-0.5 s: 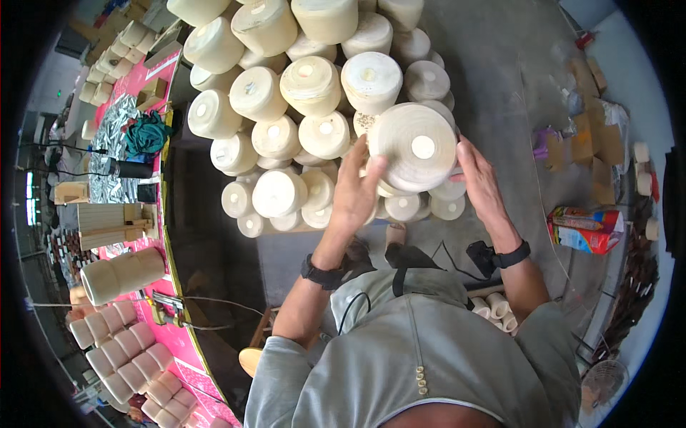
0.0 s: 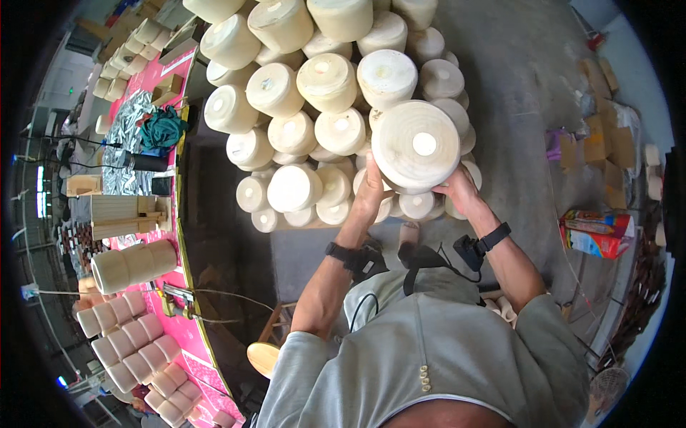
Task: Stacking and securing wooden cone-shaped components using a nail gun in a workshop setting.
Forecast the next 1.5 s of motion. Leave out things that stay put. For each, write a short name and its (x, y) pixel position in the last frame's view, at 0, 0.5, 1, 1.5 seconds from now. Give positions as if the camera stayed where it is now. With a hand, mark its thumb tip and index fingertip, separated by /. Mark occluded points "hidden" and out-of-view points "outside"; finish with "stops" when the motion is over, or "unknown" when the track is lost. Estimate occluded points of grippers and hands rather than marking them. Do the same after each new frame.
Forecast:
whitish wooden cone: (294, 188) (294, 188) (286, 187) (414, 107)
left hand: (369, 154)/(383, 150) (289, 198)/(272, 196) (277, 199)/(266, 188) (382, 116)/(337, 85)
right hand: (447, 156)/(439, 152) (362, 204)/(364, 198) (303, 194)/(319, 168) (477, 151)/(492, 93)

